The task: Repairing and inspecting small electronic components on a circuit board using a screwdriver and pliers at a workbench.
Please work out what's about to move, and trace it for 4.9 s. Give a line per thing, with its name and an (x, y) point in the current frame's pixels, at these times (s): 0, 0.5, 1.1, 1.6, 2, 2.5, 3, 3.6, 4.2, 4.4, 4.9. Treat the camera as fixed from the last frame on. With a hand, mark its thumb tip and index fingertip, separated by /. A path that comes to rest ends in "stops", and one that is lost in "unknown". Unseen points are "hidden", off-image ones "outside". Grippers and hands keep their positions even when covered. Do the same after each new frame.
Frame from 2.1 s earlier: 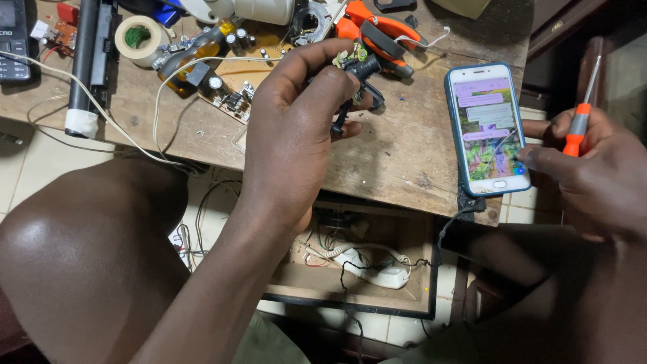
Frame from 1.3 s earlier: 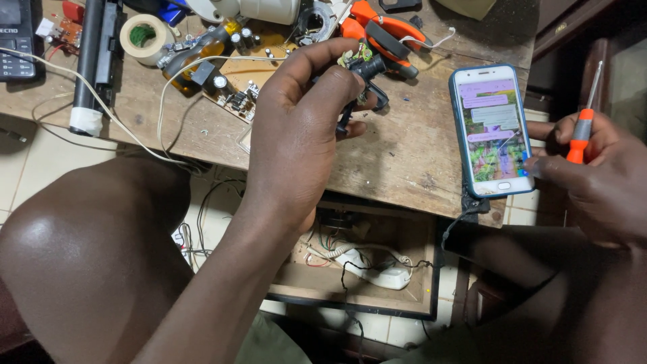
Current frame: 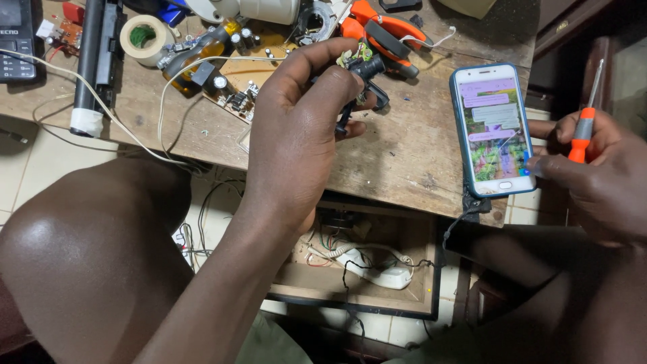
orange and grey screwdriver: (585, 118) (561, 112) (569, 111) (584, 114) (578, 112) (579, 111) (595, 120) (579, 110) (585, 118) stops
right hand: (533, 161)/(560, 140) (484, 148)/(536, 135) (495, 149)/(545, 132) (523, 145)/(555, 133) (515, 138)/(555, 133) (519, 135)/(555, 131) (534, 158)/(570, 142) (514, 138)/(554, 133) (531, 149)/(561, 140) (531, 160)/(562, 142) (531, 160)/(562, 143)

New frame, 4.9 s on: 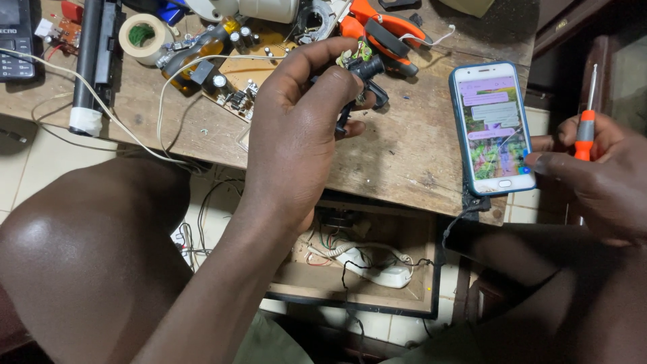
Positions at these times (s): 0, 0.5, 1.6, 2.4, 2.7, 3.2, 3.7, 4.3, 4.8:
orange and grey screwdriver: (586, 119) (586, 117) (568, 111) (585, 110) (584, 111) (570, 112) (582, 110) (582, 109) (570, 109)
right hand: (532, 158)/(563, 142) (529, 150)/(563, 141) (500, 149)/(545, 132) (527, 140)/(558, 131) (524, 144)/(558, 132) (498, 154)/(546, 130) (518, 140)/(556, 128) (518, 138)/(555, 128) (496, 148)/(545, 129)

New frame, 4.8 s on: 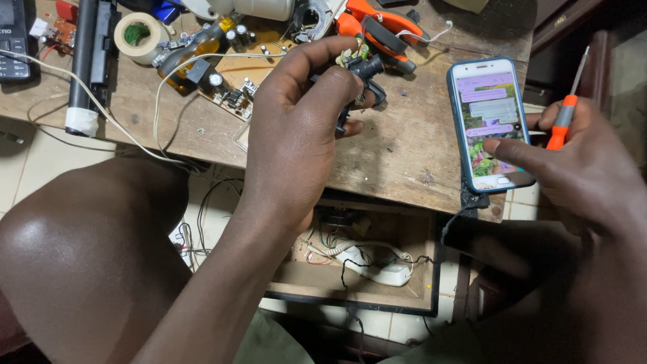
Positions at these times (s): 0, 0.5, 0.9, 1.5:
orange and grey screwdriver: (567, 105) (586, 108) (585, 107) (565, 104)
right hand: (493, 145)/(543, 125) (533, 146)/(559, 128) (529, 144)/(557, 128) (490, 141)/(539, 125)

